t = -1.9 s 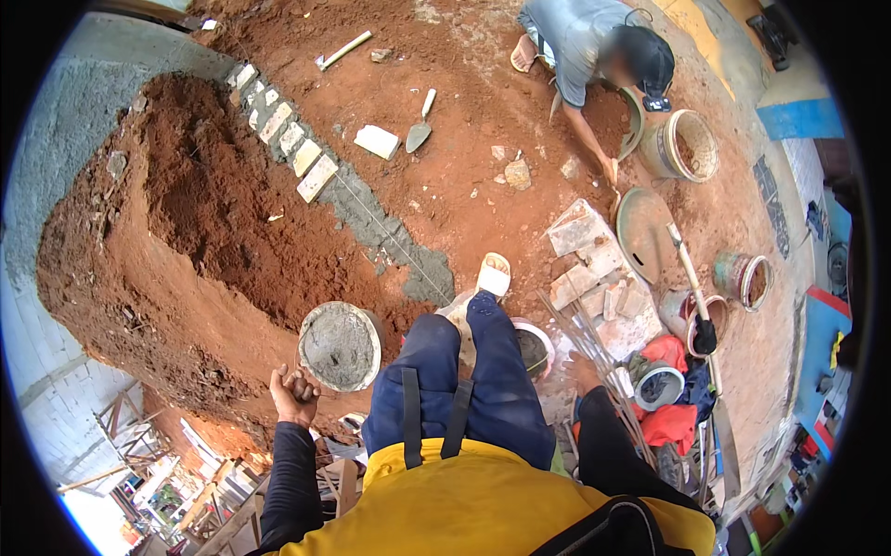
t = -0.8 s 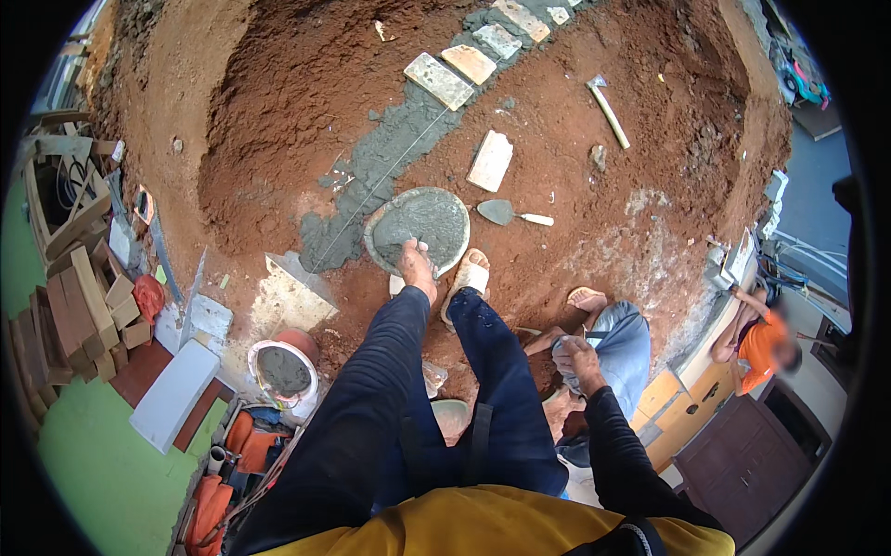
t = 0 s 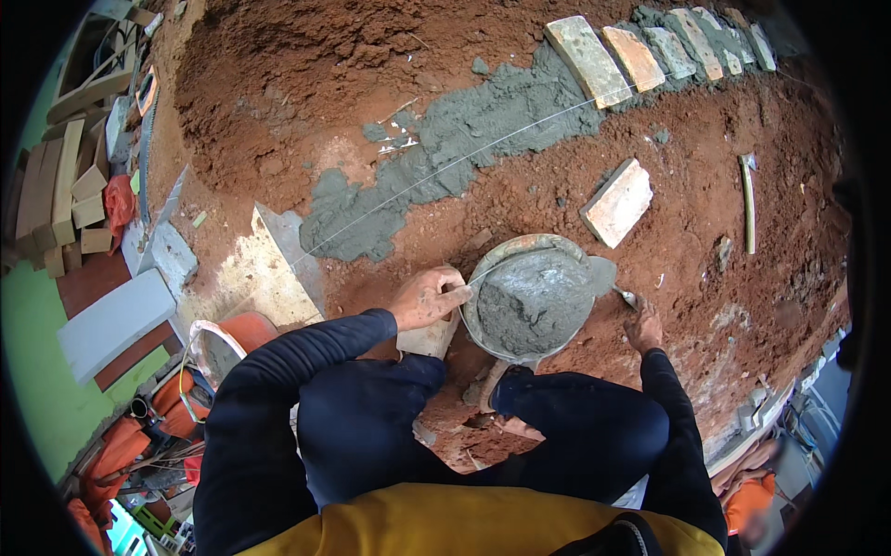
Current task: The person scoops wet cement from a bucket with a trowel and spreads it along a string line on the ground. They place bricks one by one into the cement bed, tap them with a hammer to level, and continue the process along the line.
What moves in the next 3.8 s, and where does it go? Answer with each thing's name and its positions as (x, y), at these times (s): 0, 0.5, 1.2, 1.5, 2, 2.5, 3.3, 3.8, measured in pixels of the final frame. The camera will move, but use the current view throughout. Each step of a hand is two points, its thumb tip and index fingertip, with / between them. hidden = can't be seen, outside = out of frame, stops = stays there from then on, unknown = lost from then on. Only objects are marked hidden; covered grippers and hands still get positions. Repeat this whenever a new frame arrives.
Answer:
mason's trowel: (610, 282) (641, 292) (567, 337) (572, 341) (572, 356) (528, 262) (569, 200) (557, 321)
left hand: (477, 295)/(453, 302) (469, 286)/(470, 287) (479, 288)/(476, 289) (476, 286)/(474, 286) (475, 283)/(476, 285) (358, 224)/(347, 210) (428, 266)/(421, 235) (479, 294)/(483, 279)
right hand: (631, 325)/(643, 297) (660, 337)/(670, 330) (566, 342)/(577, 337) (574, 346)/(581, 339) (580, 362)/(586, 364) (583, 265)/(598, 281) (640, 247)/(654, 227) (562, 328)/(573, 324)

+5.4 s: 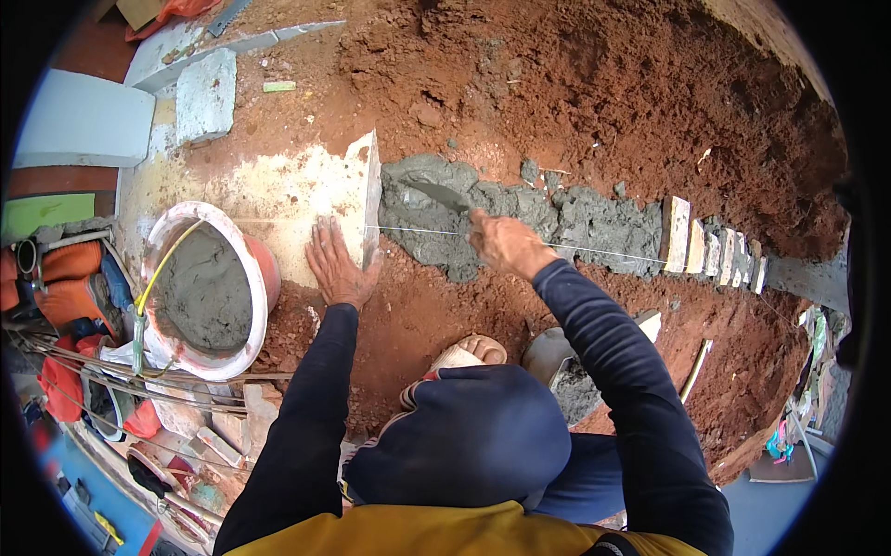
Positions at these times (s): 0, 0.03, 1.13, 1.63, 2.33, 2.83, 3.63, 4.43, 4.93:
gray cement bucket: (561, 373) (561, 373) (583, 380) stops
mason's trowel: (445, 197) (440, 200) (591, 391) (567, 408) (582, 418) (624, 297) (589, 385) (604, 407) (555, 230)
white string line: (564, 246) (564, 246) (564, 246) (564, 246) (559, 234) (582, 213) (549, 231) (549, 231) (521, 259)
left hand: (376, 254)/(331, 221) (376, 254)/(331, 220) (550, 355)/(535, 351) (554, 365)/(538, 361) (533, 240)/(527, 227) (550, 214)/(541, 208) (561, 354)/(548, 352) (504, 246)/(506, 224) (472, 265)/(477, 254)
right hand: (480, 221)/(488, 199) (476, 222)/(484, 201) (594, 400)/(595, 402) (571, 414)/(563, 417) (595, 433)/(587, 432) (637, 303)/(633, 327) (583, 398)/(587, 398) (617, 423)/(614, 439) (583, 279)/(591, 266)

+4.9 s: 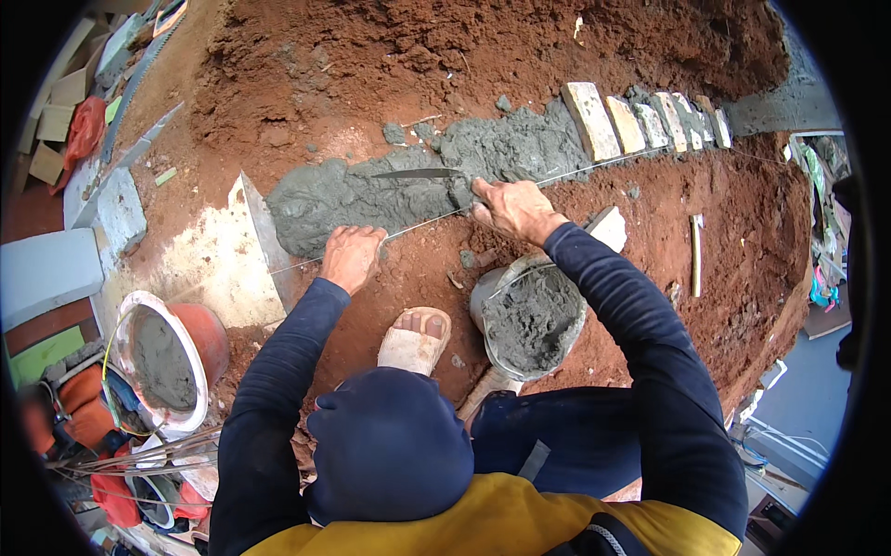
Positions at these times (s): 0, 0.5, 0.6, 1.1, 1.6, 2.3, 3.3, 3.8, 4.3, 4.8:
gray cement bucket: (529, 318) (534, 311) (535, 311) (548, 318) (549, 334) (537, 315) (531, 318) (531, 318) (543, 316) (552, 336)
mason's trowel: (429, 175) (590, 262) (595, 277) (566, 312) (544, 379) (555, 370) (406, 150) (459, 132) (550, 305) (548, 357)
white string line: (434, 220) (451, 183) (451, 183) (451, 183) (451, 183) (451, 183) (419, 209) (450, 182) stops
left hand: (374, 246)/(376, 234) (489, 291)/(486, 284) (495, 289)/(497, 275) (503, 304)/(499, 291) (523, 338)/(516, 323) (501, 303)/(496, 292) (348, 240)/(346, 228) (373, 231)/(360, 201) (533, 289)/(537, 267) (551, 320)/(563, 294)
right hand: (483, 208)/(490, 192) (628, 307)/(637, 299) (628, 317)/(638, 308) (606, 336)/(614, 332) (545, 376)/(547, 384) (555, 373)/(562, 384) (453, 172)/(468, 162) (501, 165)/(510, 152) (572, 330)/(584, 333) (550, 369)/(550, 374)

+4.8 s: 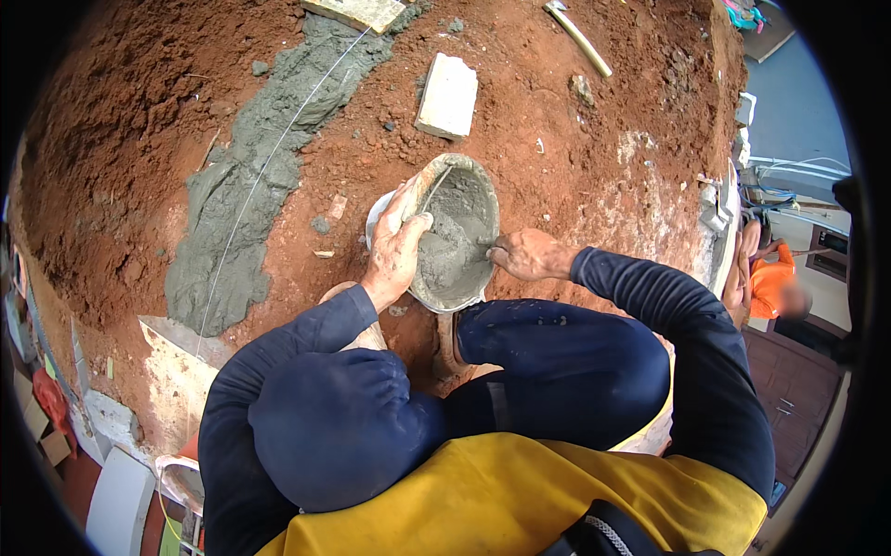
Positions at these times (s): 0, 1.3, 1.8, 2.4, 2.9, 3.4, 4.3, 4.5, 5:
gray cement bucket: (445, 234) (410, 229) (428, 226) (397, 157) (241, 220) (177, 203) (132, 232) (129, 203) (128, 184)
mason's trowel: (477, 245) (295, 52) (439, 186) (437, 141) (312, 242) (258, 221) (152, 164) (207, 190) (209, 116)
left hand: (427, 221)/(426, 183) (286, 225)/(255, 202) (396, 236)/(396, 189) (366, 141)/(416, 73) (204, 200)/(216, 120) (125, 234)/(111, 207) (107, 287)/(77, 261) (108, 262)/(71, 225) (103, 263)/(69, 180)
right hand: (486, 256)/(494, 257) (320, 90)/(328, 73) (481, 217)/(490, 199) (461, 168)/(476, 158) (307, 242)/(346, 255) (258, 225)/(307, 233) (251, 148)/(244, 125) (251, 155)/(248, 136) (243, 158)/(280, 145)

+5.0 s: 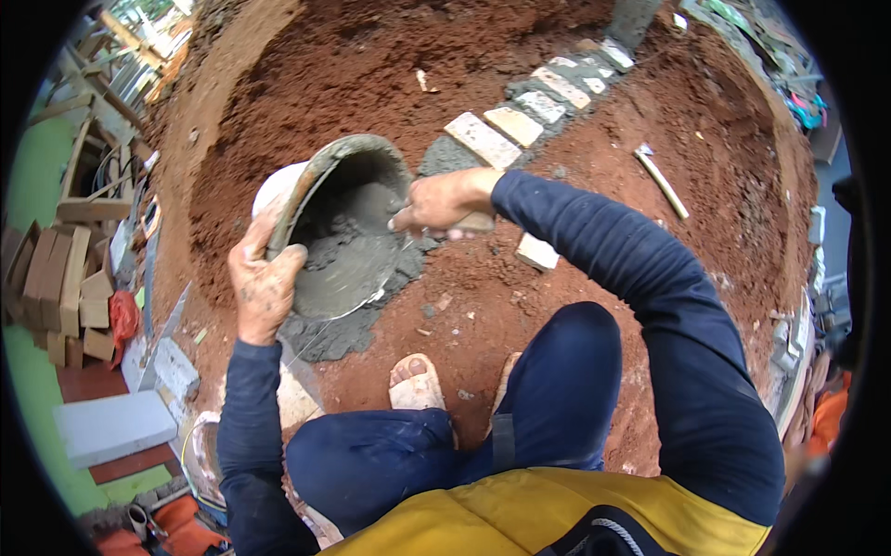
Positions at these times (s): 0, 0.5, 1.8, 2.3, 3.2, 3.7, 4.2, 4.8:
gray cement bucket: (338, 225) (329, 221) (309, 232) (313, 235) (214, 312) (259, 249) (279, 231) (256, 242)
mason's trowel: (381, 208) (361, 262) (344, 242) (337, 267) (281, 256) (245, 220) (255, 268) (267, 267)
left hand: (298, 254)/(292, 200) (286, 241)/(265, 213) (270, 260)/(253, 215) (277, 261)/(272, 200) (189, 347)/(168, 333) (222, 289)/(200, 259) (220, 261)/(211, 234) (198, 264)/(188, 238)
right hand: (397, 241)/(419, 242) (370, 261)/(382, 294) (387, 228)/(398, 223) (361, 265)/(375, 295) (341, 263)/(340, 245) (301, 250)/(305, 243) (302, 277)/(307, 271) (309, 257)/(309, 245)

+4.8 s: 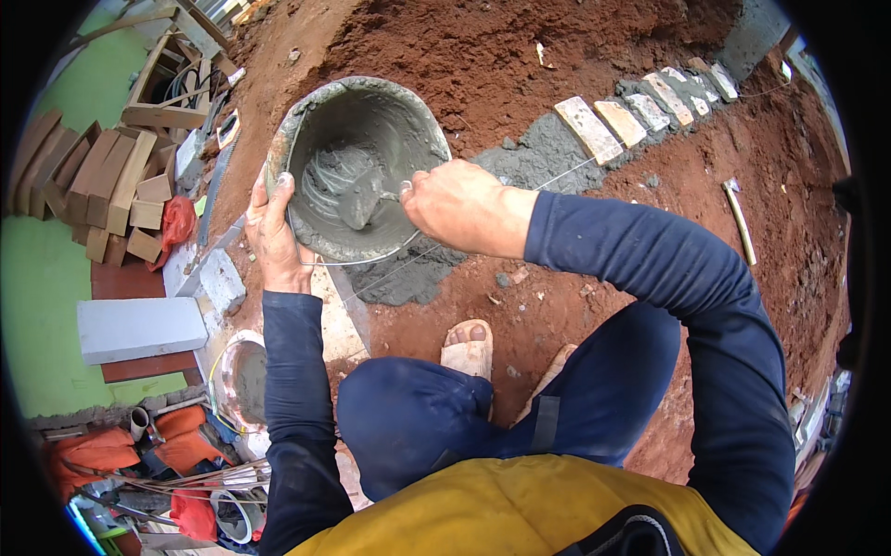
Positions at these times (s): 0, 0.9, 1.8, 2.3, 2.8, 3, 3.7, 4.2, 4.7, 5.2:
gray cement bucket: (358, 170) (355, 159) (331, 192) (265, 274) (267, 283) stops
mason's trowel: (366, 197) (359, 159) (367, 210) (447, 179) (466, 265) (414, 294) (545, 139) (619, 319) stops
weathered brick: hidden hidden hidden hidden (392, 498) (392, 498) (378, 419) (370, 344) (418, 318) (424, 327)
left hand: (290, 179)/(283, 150) (291, 177)/(280, 147) (274, 196)/(267, 175) (236, 310)/(238, 306) (245, 496)/(241, 492) (401, 517)/(375, 527) (419, 440)/(373, 440) (404, 366)/(356, 338) (381, 318)/(401, 298) (406, 332)/(422, 326)
right hand: (415, 198)/(416, 186) (424, 183)/(421, 169) (416, 211)/(412, 251) (487, 199)/(499, 190) (504, 249)/(512, 240) (453, 277)/(456, 264) (599, 174)/(603, 172) (632, 362)/(631, 363) (499, 270)/(505, 262) (429, 332)/(439, 330)

